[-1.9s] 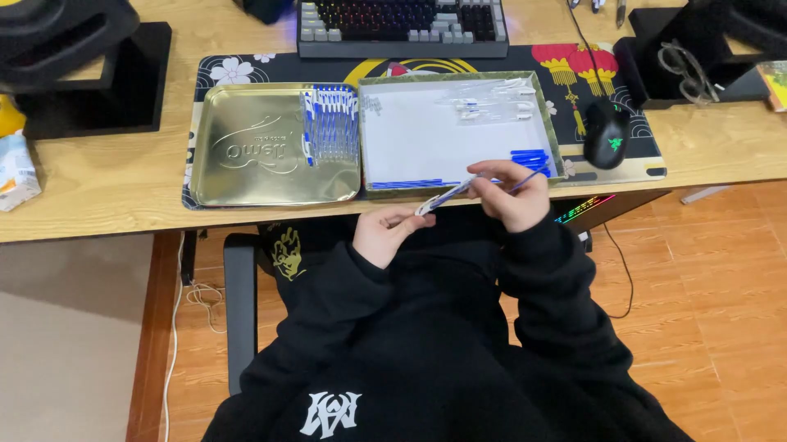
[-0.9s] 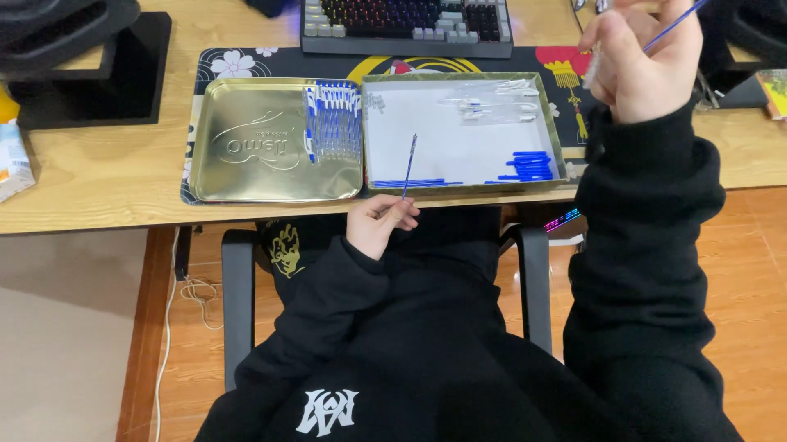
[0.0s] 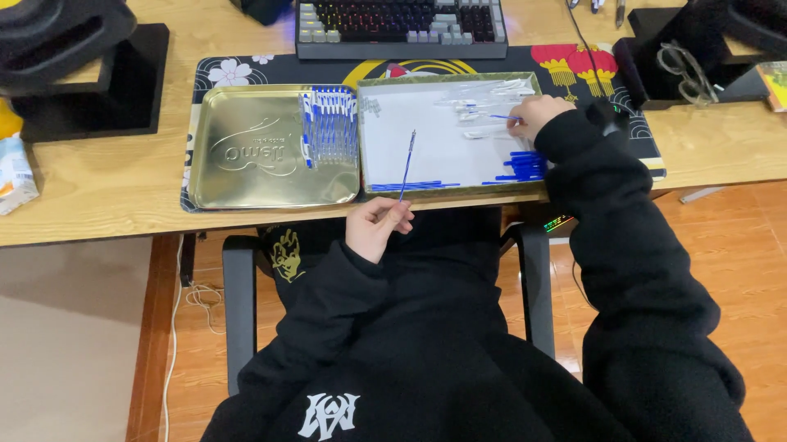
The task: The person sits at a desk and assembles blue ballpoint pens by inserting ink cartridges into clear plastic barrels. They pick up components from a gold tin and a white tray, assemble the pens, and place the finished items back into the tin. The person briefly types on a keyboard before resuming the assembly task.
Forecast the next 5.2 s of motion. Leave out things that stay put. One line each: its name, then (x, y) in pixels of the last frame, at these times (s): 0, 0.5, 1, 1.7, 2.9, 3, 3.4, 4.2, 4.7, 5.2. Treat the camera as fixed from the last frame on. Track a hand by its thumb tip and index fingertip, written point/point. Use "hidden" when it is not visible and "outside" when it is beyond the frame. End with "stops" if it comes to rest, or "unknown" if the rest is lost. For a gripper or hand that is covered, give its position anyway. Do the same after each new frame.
blue ink cartridge: (504, 118) (507, 111) (472, 115) (460, 99) (382, 156) (383, 155) (393, 155) (472, 92) (473, 126) (395, 142)
blue ink cartridge: (408, 166) (411, 167) (416, 170) (448, 214) (448, 203) (440, 195) (371, 167) (449, 99) (461, 122) (395, 150)
left hand: (404, 203)/(408, 204) (405, 205)/(409, 204) (408, 206)/(410, 206) (434, 235)/(435, 233) (430, 229)/(431, 225) (425, 222)/(426, 218) (384, 194)/(396, 195) (380, 193)/(394, 181) (368, 189)/(388, 229) (425, 205)/(409, 251)
right hand: (509, 132)/(511, 128) (512, 126)/(517, 118) (440, 127)/(427, 119) (414, 115)/(414, 109) (377, 167)/(377, 167) (377, 165)/(376, 165) (366, 168)/(352, 160) (456, 107)/(455, 100) (470, 137)/(465, 129) (397, 169)/(406, 165)

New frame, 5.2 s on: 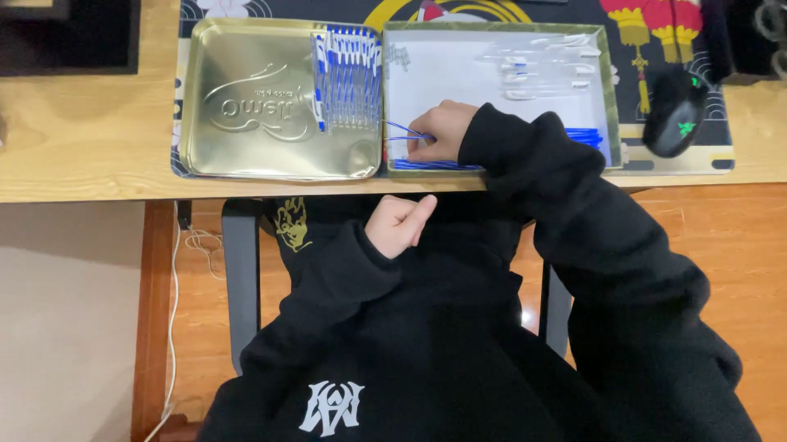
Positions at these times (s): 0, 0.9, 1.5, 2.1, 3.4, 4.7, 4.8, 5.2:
blue ink cartridge: (406, 129) outside (430, 140) (416, 155) (445, 135) (466, 216) (467, 216) (478, 205)
blue ink cartridge: (405, 138) outside (419, 150) hidden hidden hidden hidden hidden
clear pen barrel with white clip: (320, 82) (320, 82) (320, 82) (322, 108) (298, 102) (418, 191) (417, 189) (422, 200)
left hand: (437, 198)/(418, 245) (465, 199)/(439, 243) (445, 206)/(430, 248) (329, 131)/(337, 145) (291, 133)/(287, 131) (403, 182)/(401, 180) (396, 179)/(396, 176) (419, 194)/(411, 178)
right hand: (406, 158)/(417, 153) (462, 28)/(479, 30) (435, 149)/(440, 138) (417, 163)/(423, 163) (441, 144)/(435, 152) (437, 200)/(426, 194) (436, 199)/(425, 194) (445, 193)/(430, 193)

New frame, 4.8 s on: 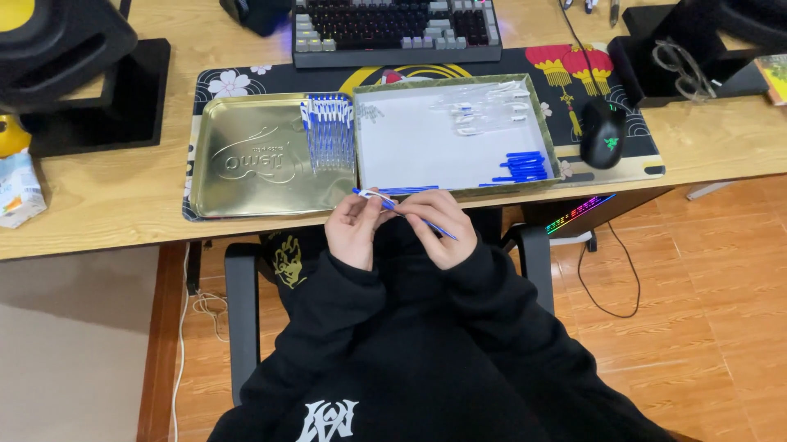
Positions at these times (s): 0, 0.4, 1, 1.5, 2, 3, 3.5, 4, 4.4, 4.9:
blue ink cartridge: (439, 227) (450, 216) (438, 212) (488, 199) (562, 112) (518, 142) (518, 140) (515, 147) (453, 217) (493, 176)
clear pen barrel with white clip: (393, 205) (398, 215) (405, 218) (419, 227) (422, 226) (421, 227) (421, 228) (422, 233) (426, 220) (447, 196)
blue pen plunger: (359, 192) (375, 198) (410, 213) (449, 203) (477, 183) (514, 157) (515, 157) hidden hidden hidden
left hand: (376, 198)/(376, 195) (397, 210)/(390, 196) (418, 222)/(408, 215) (429, 233)/(431, 224) (430, 233)/(429, 223) (429, 234)/(428, 224) (429, 234)/(429, 225) (419, 228)/(423, 202) (401, 212)/(402, 200) (411, 217)/(410, 211)
right hand: (409, 213)/(398, 209) (418, 207)/(403, 208) (412, 216)/(410, 206) (455, 194)/(449, 191) (539, 116)/(545, 109) (516, 153)/(515, 148) (517, 151)/(517, 147) (500, 149)/(504, 148) (443, 229)/(437, 213) (460, 195)/(456, 181)

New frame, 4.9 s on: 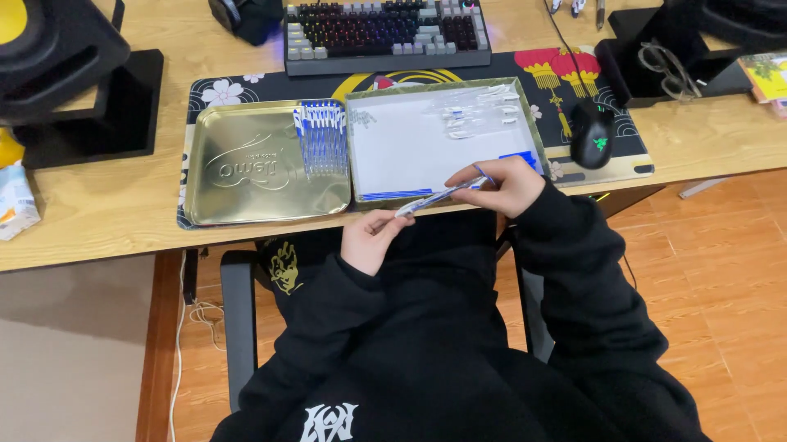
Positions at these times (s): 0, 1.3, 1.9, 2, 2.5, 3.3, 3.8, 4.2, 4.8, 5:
blue ink cartridge: (484, 174) (555, 41) (506, 76) (505, 75) (478, 93) (422, 117) (389, 128) (399, 131) (396, 140) (397, 140)
clear pen barrel with white clip: (440, 196) (520, 41) (485, 82) (482, 81) (467, 103) hidden hidden hidden hidden hidden
right hand: (453, 195)/(448, 181) (514, 58)/(536, 30) (490, 91)/(495, 89) (488, 89)/(490, 85) (481, 102)/(489, 96) (397, 130)/(394, 130) (389, 147)/(385, 135) (395, 151)/(395, 143) (398, 149)/(399, 148) (395, 155)/(398, 150)

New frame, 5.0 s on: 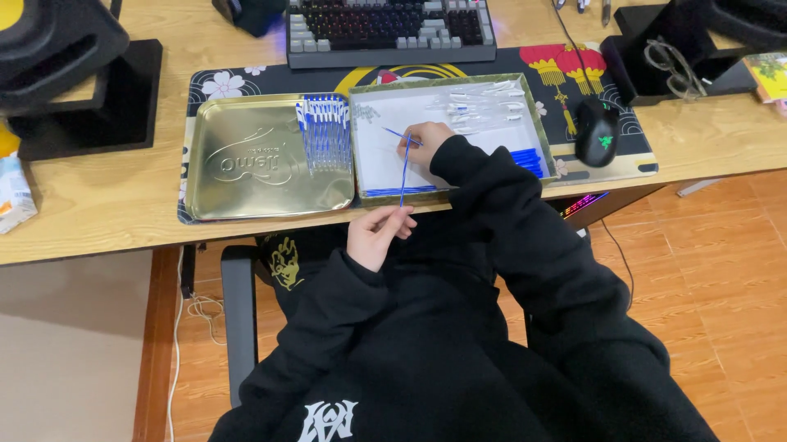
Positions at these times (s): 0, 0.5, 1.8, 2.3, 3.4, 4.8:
blue ink cartridge: (401, 135) (391, 151) (385, 167) (392, 99) (462, 111) (404, 161)
blue ink cartridge: (405, 172) (399, 164) (430, 182) (439, 187) (454, 121) (414, 188)
left hand: (403, 210)/(411, 209) (399, 205)/(407, 204) (418, 221)/(423, 223) (423, 227)/(428, 229) (422, 195)/(412, 172) (409, 200)/(402, 193)
right hand: (399, 150)/(402, 145) (392, 165)/(391, 162) (386, 187)/(384, 182) (394, 117)/(394, 116) (451, 124)/(447, 116) (403, 167)/(398, 167)

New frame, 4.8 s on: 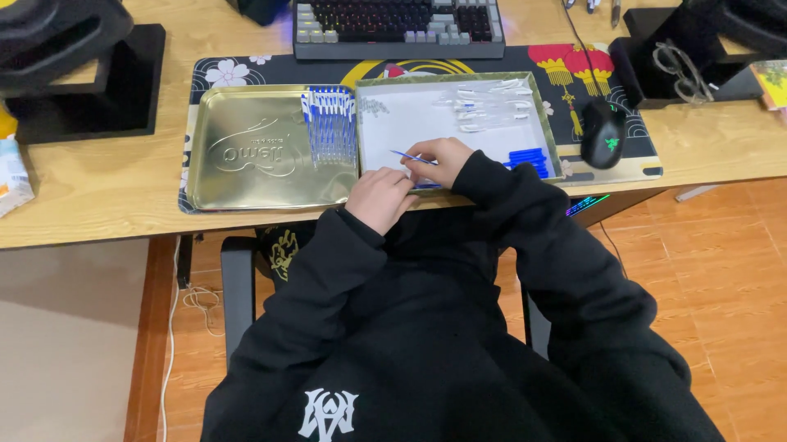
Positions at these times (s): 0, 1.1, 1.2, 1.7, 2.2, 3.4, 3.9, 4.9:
blue ink cartridge: (412, 157) (433, 142) (435, 143) (462, 156) (443, 207) (445, 230) (446, 236) (448, 211)
clear pen barrel with white clip: (307, 126) (309, 121) (307, 124) (318, 147) (431, 224) (401, 212) (395, 203) (416, 218)
blue pen plunger: hidden hidden hidden hidden hidden (378, 181) (364, 182) (426, 212)
left hand: (415, 197)/(408, 190) (319, 145)/(316, 139) (315, 146)/(312, 146) (311, 176)/(299, 156) (418, 221)/(431, 209) (395, 200)/(387, 189) (387, 196)/(378, 189) (424, 223)/(418, 204)
right hand: (410, 163)/(405, 163) (430, 146)/(425, 155) (430, 147)/(425, 154) (451, 158)/(440, 161) (426, 215)/(424, 203) (419, 216)/(411, 207) (419, 222)/(410, 211) (426, 215)/(420, 205)

